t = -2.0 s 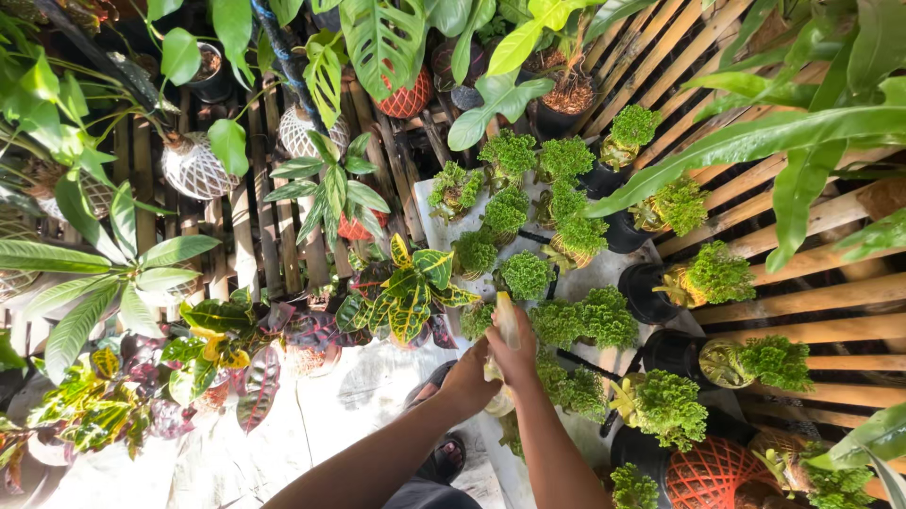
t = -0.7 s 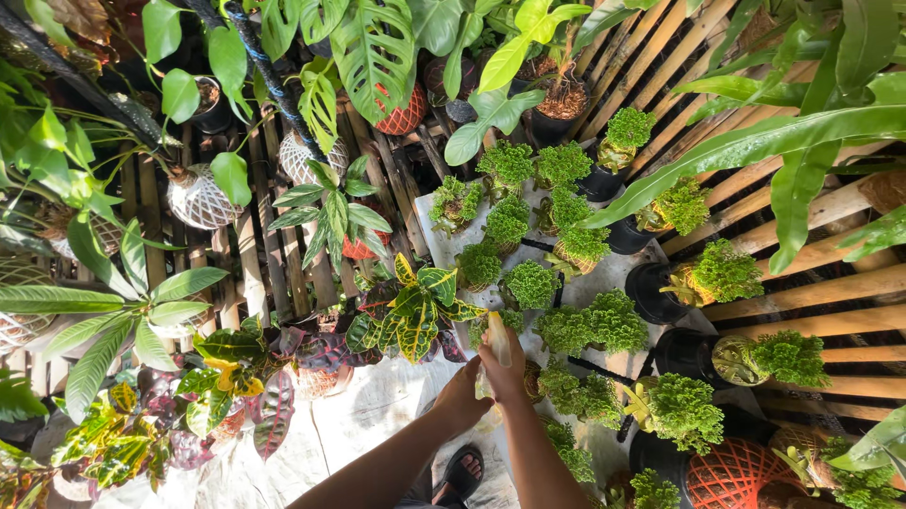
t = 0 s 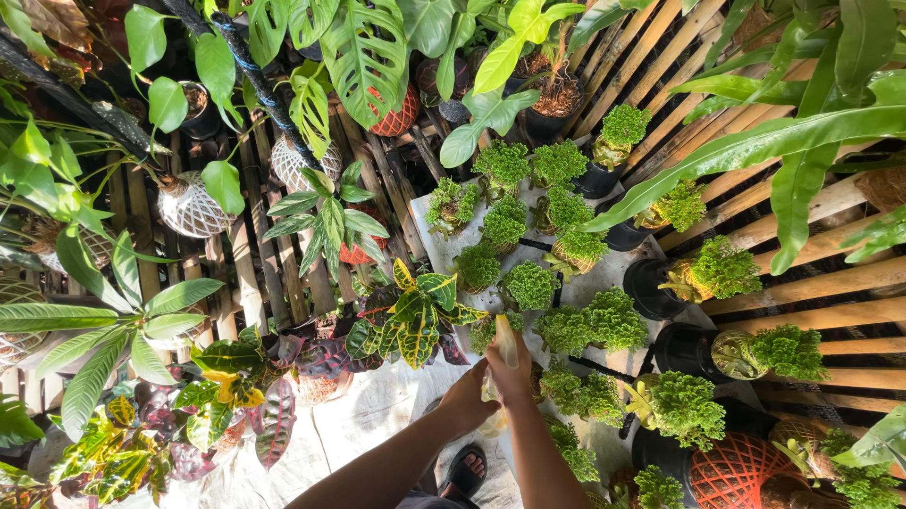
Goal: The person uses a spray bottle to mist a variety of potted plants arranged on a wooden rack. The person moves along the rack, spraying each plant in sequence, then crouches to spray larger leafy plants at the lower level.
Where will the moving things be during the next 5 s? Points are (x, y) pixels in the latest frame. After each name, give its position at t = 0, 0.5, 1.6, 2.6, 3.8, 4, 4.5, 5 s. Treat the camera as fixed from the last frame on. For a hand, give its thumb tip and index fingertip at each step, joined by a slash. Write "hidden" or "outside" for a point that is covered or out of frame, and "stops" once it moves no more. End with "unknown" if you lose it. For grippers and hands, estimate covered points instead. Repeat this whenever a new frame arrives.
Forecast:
translucent spray bottle with yellow nozzle: (498, 370) (490, 369) (517, 380) (529, 397) stops
left hand: (497, 407)/(484, 356) (492, 403)/(480, 355) (511, 416)/(506, 362) (523, 436)/(515, 381) (532, 432)/(528, 379) (528, 438)/(523, 384) (530, 433)/(527, 379) (533, 441)/(519, 384)
right hand: (490, 347)/(497, 332) (479, 347)/(486, 332) (511, 353)/(523, 337) (524, 371)/(532, 361) (536, 369)/(545, 358) (530, 374)/(539, 362) (536, 371)/(549, 360) (527, 376)/(535, 359)

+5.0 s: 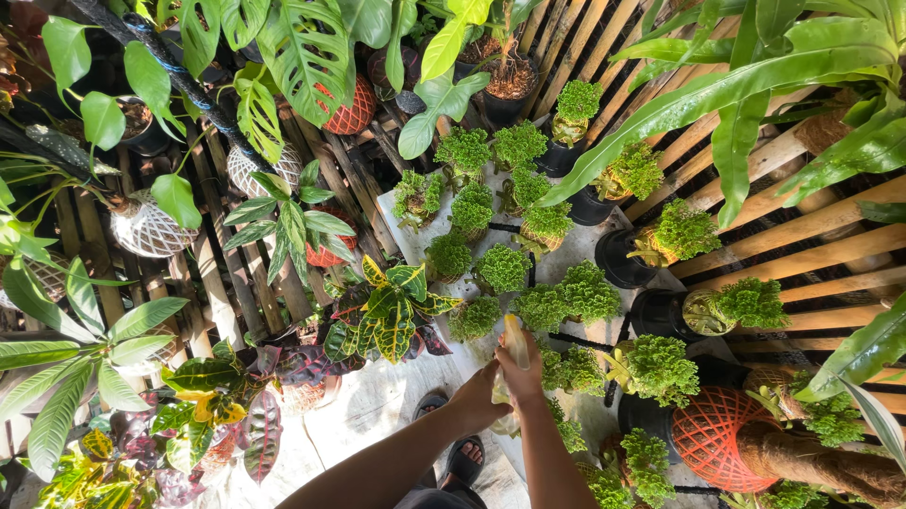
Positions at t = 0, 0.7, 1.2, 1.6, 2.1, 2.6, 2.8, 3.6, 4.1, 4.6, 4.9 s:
translucent spray bottle with yellow nozzle: (510, 372) (515, 376) (505, 395) (489, 409) (491, 403) (485, 407) (487, 409) (493, 416) (499, 420) (494, 421) (490, 422)
left hand: (510, 410)/(492, 357) (514, 417)/(500, 361) (510, 437)/(498, 392) (495, 451)/(482, 406) (490, 444)/(479, 392) (490, 451)/(479, 404) (494, 451)/(482, 407) (499, 460)/(485, 407) (502, 463)/(488, 408) (503, 465)/(482, 415) (502, 468)/(480, 417)
right hand: (500, 350)/(506, 332) (509, 351)/(517, 338) (495, 379)/(517, 358) (477, 393)/(487, 369) (479, 387)/(491, 367) (472, 393)/(484, 370) (475, 393)/(481, 374) (481, 395)/(485, 374) (490, 394)/(499, 370) (482, 401)/(490, 378) (475, 404)/(481, 384)

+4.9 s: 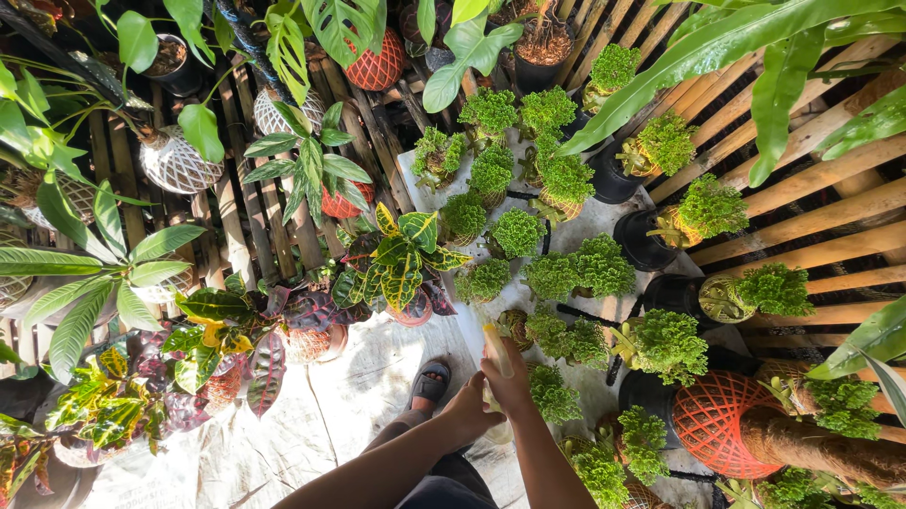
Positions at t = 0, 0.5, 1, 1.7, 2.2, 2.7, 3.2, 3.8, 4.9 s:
translucent spray bottle with yellow nozzle: (495, 378) (502, 378) (516, 387) (540, 380) (548, 377) (551, 379) (550, 375) (537, 377) (553, 378)
left hand: (504, 420)/(486, 371) (508, 424)/(491, 371) (517, 430)/(503, 373) (536, 417)/(527, 362) (543, 417)/(537, 360) (545, 421)/(539, 363) (546, 416)/(538, 361) (536, 417)/(526, 365) (546, 419)/(541, 365)
right hand: (483, 360)/(490, 342) (493, 359)/(501, 342) (507, 364)/(517, 342) (532, 353)/(547, 332) (546, 348)/(558, 335) (549, 352)/(558, 343) (546, 349)/(555, 338) (529, 352)/(540, 335) (551, 350)/(563, 336)

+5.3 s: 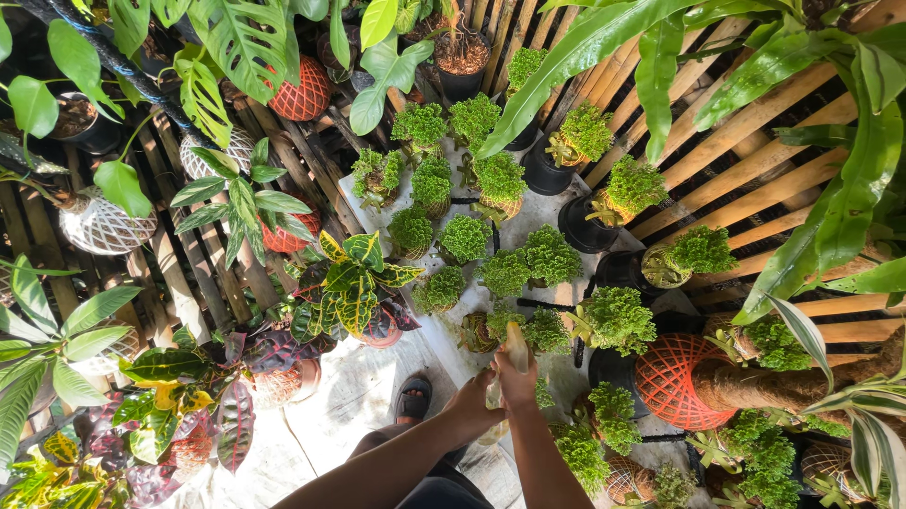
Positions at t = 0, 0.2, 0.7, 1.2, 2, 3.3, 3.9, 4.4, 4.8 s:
translucent spray bottle with yellow nozzle: (507, 373) (503, 374) (506, 369) (514, 366) (536, 352) (550, 357) stops
left hand: (507, 415)/(492, 368) (505, 415)/(483, 367) (509, 410)/(491, 363) (514, 409)/(499, 358) (526, 390)/(515, 353) (540, 393)/(534, 355) (545, 386)/(537, 350) (544, 393)/(536, 356) (541, 396)/(535, 355)
right hand: (499, 352)/(508, 337) (492, 354)/(503, 336) (498, 348)/(507, 330) (509, 341)/(517, 326) (535, 329)/(545, 319) (549, 335)/(556, 329) stops

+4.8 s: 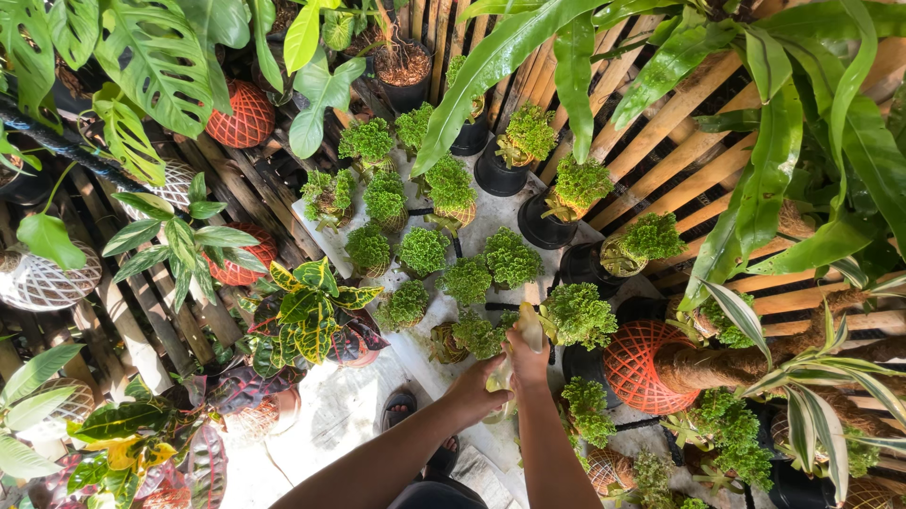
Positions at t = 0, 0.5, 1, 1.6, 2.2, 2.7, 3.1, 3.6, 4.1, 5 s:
translucent spray bottle with yellow nozzle: (515, 356) (523, 370) (546, 404) (557, 422) (564, 431) (563, 447) (555, 452) (533, 460) (528, 459) (491, 445)
left hand: (509, 397)/(501, 356) (513, 406)/(508, 371) (525, 439)/(522, 400) (545, 461)/(541, 416) (545, 471)/(543, 425) (550, 488)/(546, 438) (546, 491)/(539, 446) (531, 504)/(521, 445) (530, 504)/(514, 445) (496, 480)/(485, 448)
right hand: (511, 331)/(517, 321) (518, 347)/(524, 336) (542, 379)/(556, 369) (553, 395)/(561, 386) (564, 402)/(577, 390) (565, 421)/(576, 412) (551, 426)/(558, 418) (528, 435)/(533, 423) (524, 434)/(529, 421) (486, 431)/(493, 407)

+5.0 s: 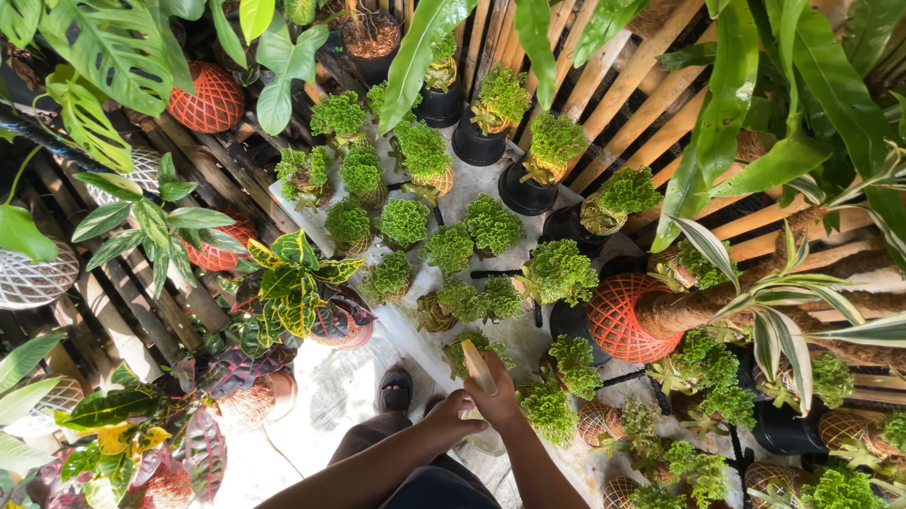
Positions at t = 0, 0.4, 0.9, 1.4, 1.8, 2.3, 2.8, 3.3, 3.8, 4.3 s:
translucent spray bottle with yellow nozzle: (477, 393) (491, 399) (485, 398) (488, 402) (472, 393) (422, 377) (397, 374) (399, 381) (403, 385) (433, 439)
left hand: (483, 425)/(473, 399) (493, 430)/(479, 396) (488, 426)/(475, 398) (490, 428)/(478, 398) (474, 419)/(462, 390) (429, 403)/(415, 374) (404, 401)/(391, 369) (401, 404)/(391, 379) (405, 410)/(397, 381) (429, 471)/(424, 440)
right hand: (470, 378)/(476, 356) (483, 378)/(488, 362) (474, 379)/(476, 362) (483, 375)/(487, 360) (465, 370)/(469, 352) (410, 357)/(414, 335) (383, 352)/(385, 339) (385, 359)/(388, 344) (391, 366)/(396, 351) (428, 416)/(437, 395)

